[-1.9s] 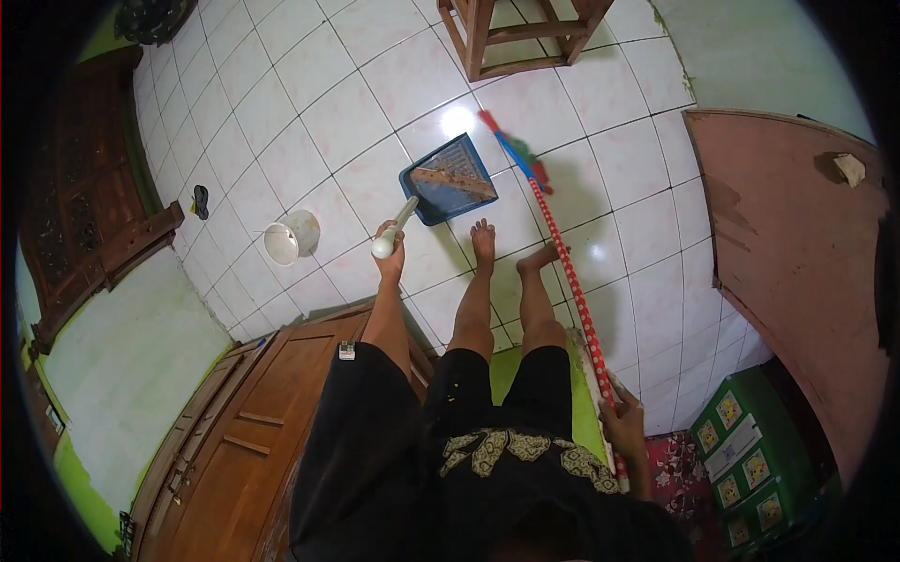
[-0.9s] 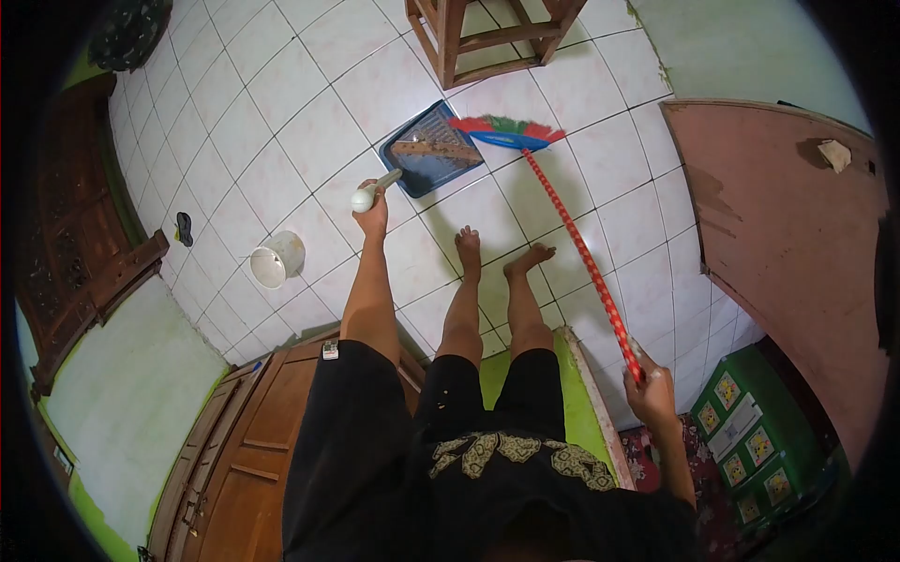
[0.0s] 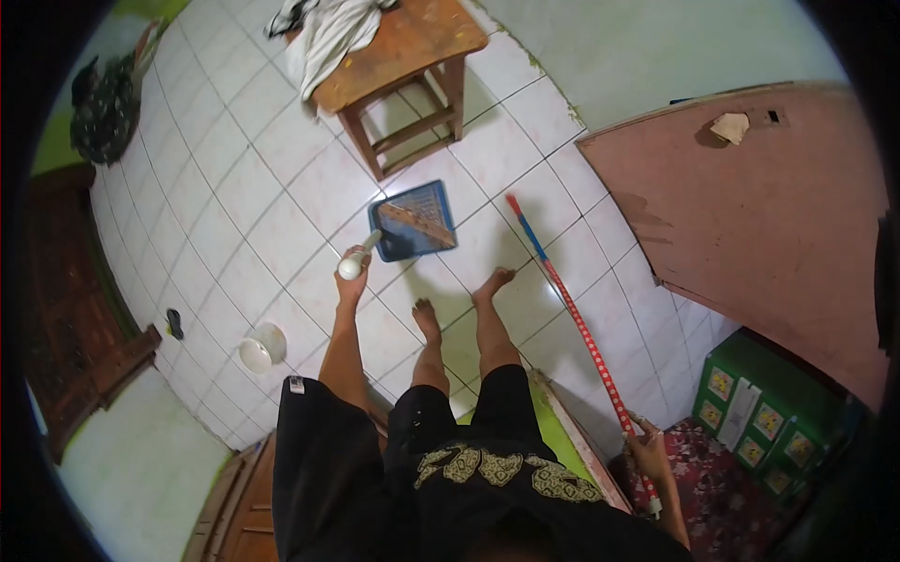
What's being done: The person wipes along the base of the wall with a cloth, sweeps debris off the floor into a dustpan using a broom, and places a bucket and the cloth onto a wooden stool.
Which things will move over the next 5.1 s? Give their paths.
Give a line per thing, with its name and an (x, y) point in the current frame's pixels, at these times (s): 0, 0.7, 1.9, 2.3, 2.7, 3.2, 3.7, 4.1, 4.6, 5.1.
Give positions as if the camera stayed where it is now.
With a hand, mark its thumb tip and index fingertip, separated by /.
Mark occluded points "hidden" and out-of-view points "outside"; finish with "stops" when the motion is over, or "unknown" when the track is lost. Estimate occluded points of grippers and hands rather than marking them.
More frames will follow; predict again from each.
broom with red polka-dot handle: (577, 315) (635, 335) (721, 260) (705, 254) (692, 253) (691, 273) (701, 253) stops
blue long-handled dustpan: (411, 222) (551, 173) (588, 199) (580, 195) stops
left hand: (369, 256)/(362, 248) (577, 137)/(585, 129) (660, 183)/(670, 184) (657, 176)/(657, 167) (651, 175)/(649, 164) (635, 178)/(632, 163) (590, 161)/(587, 156) (635, 254)/(621, 251) (593, 504)/(597, 505) (543, 470)/(542, 461)
right hand: (627, 437)/(629, 415) (711, 388)/(700, 384) (792, 268)/(786, 269) (790, 271)/(784, 276) (767, 273)/(765, 278) (768, 285)/(766, 288) (739, 300)/(740, 309) (534, 430)/(517, 433) (601, 490)/(601, 476) (386, 464)/(376, 456)

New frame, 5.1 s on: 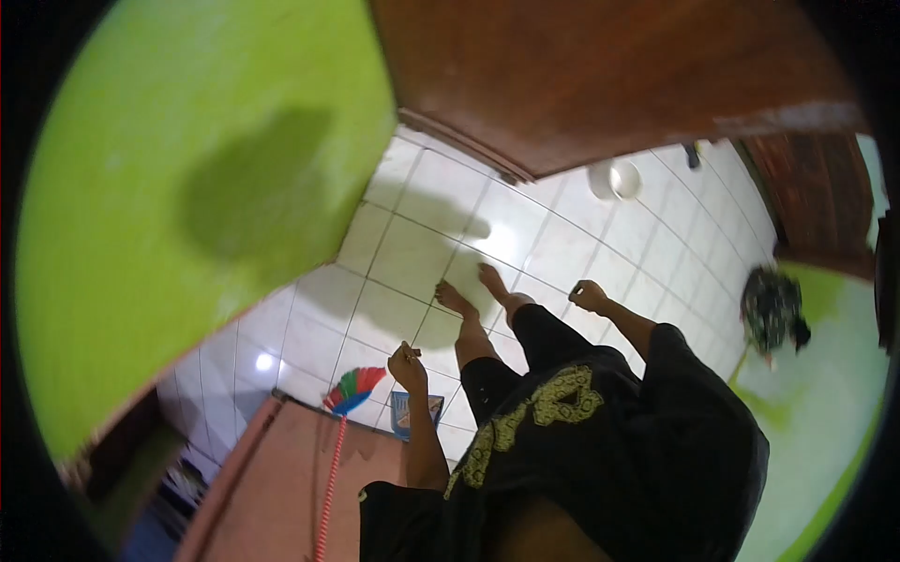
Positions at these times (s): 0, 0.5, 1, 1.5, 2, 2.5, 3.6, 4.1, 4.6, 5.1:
white plastic bucket: (615, 178) (615, 178) (615, 178) (615, 178) (623, 180) (633, 221) (631, 539) (602, 536) (609, 539) outside
wooden stool: (571, 393) (571, 393) (571, 393) (571, 393) (571, 393) (571, 393) (571, 393) (559, 438) (579, 436) (614, 508)
left hand: (405, 344)/(416, 356) (604, 315)/(614, 287) (776, 322)/(771, 315) (645, 281)/(640, 276) (639, 274)/(632, 271) (635, 285)/(630, 279) (630, 461)/(625, 451) (626, 476)/(627, 463) (629, 477)/(633, 464) outside/(644, 553)
right hand: (569, 298)/(575, 297) (581, 339)/(584, 342) (628, 287)/(628, 291) (635, 208)/(626, 213) (629, 196)/(628, 200) (638, 241)/(636, 242) outside/(602, 561) (576, 561)/(574, 556) (586, 561)/(585, 556) outside

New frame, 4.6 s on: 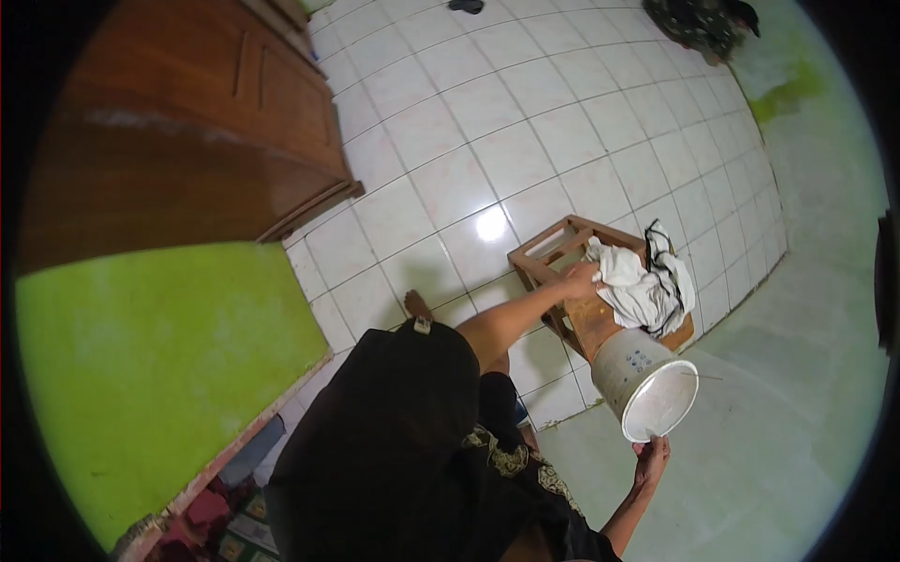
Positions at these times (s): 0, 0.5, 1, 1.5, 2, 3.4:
white plastic bucket: (645, 385) (764, 438) hidden (819, 370) (819, 370) hidden
wooden stool: (591, 292) (622, 346) (736, 414) (792, 496) (794, 440) hidden
white cloth with black trim: (643, 282) (643, 282) (643, 282) (569, 207) (562, 283) (383, 291)
left hand: (606, 287)/(604, 268) (638, 411)/(612, 389) (750, 488)/(715, 488) (754, 534)/(780, 517) (767, 539)/(768, 518) outside
right hand: (657, 433)/(655, 426) (791, 441)/(783, 430) unknown

